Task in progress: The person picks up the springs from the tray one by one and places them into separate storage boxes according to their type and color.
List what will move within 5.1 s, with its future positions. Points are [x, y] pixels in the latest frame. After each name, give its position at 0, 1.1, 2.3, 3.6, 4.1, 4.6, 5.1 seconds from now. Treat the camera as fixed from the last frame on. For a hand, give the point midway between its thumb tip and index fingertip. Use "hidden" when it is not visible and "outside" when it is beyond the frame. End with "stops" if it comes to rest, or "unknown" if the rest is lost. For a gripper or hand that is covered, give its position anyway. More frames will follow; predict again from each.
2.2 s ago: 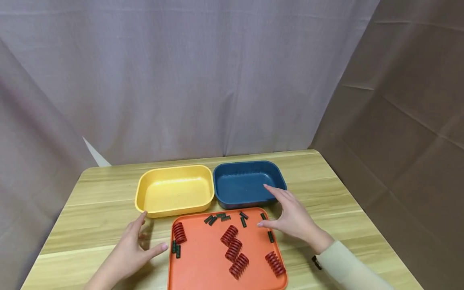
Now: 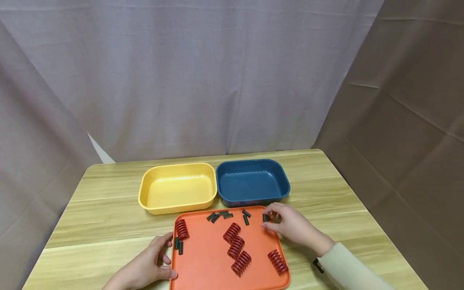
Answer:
small dark green spring: [265, 218] [207, 187] [196, 181] stops
right hand: [269, 219] [208, 186] [202, 184] [275, 243] [281, 264] [281, 262] [275, 256]

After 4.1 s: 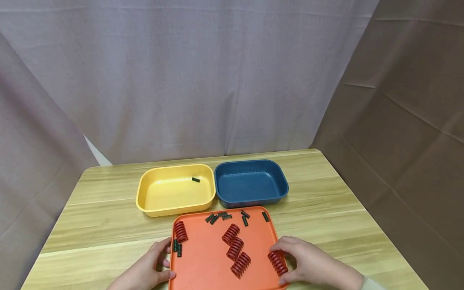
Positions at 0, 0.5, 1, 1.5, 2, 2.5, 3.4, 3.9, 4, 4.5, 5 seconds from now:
large red spring: [278, 263] [277, 262] [272, 257] [265, 226] [261, 195] [257, 184] [255, 184] [255, 184] [247, 189] stops
right hand: [281, 264] [280, 263] [275, 256] [270, 227] [267, 194] [263, 184] [260, 185] [261, 184] [261, 183] [254, 192] [246, 215]

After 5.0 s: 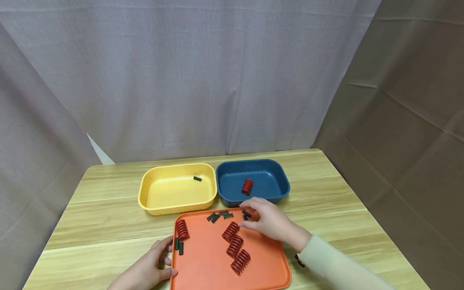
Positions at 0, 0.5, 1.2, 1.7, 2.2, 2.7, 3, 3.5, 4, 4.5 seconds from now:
small dark green spring: [246, 218] [246, 220] [247, 221] [238, 213] [221, 196] [207, 189] [204, 188] [206, 193] [208, 198] [208, 198]
right hand: [247, 214] [251, 220] [252, 220] [244, 212] [228, 195] [213, 189] [210, 187] [209, 188] [214, 201] [233, 224]

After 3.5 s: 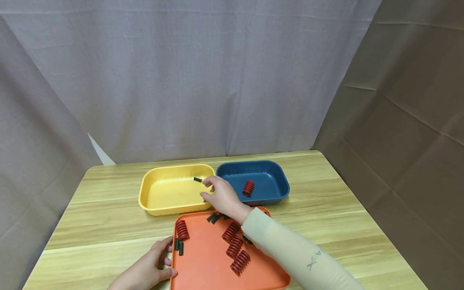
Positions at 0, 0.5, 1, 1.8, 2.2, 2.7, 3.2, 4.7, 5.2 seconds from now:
large red spring: [231, 233] [231, 233] [231, 233] [231, 230] [231, 230] [232, 220] [245, 200] [265, 187] [266, 195]
right hand: [209, 188] [215, 202] [233, 225] [235, 230] [235, 230] [238, 220] [250, 199] [270, 186] [267, 187]

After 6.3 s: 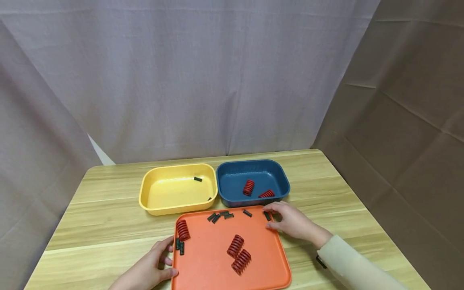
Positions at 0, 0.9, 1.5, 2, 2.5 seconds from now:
small dark green spring: [268, 217] [267, 216] [267, 217] [253, 207] [233, 194]
right hand: [271, 217] [271, 216] [270, 216] [258, 206] [239, 193]

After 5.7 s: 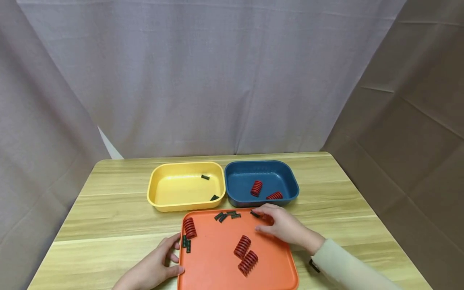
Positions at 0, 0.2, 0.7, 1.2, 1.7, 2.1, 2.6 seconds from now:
small dark green spring: [255, 214] [255, 214] [252, 219] [250, 223] [250, 223] [251, 226] [240, 211]
right hand: [261, 219] [261, 219] [258, 221] [257, 224] [257, 224] [259, 226] [249, 213]

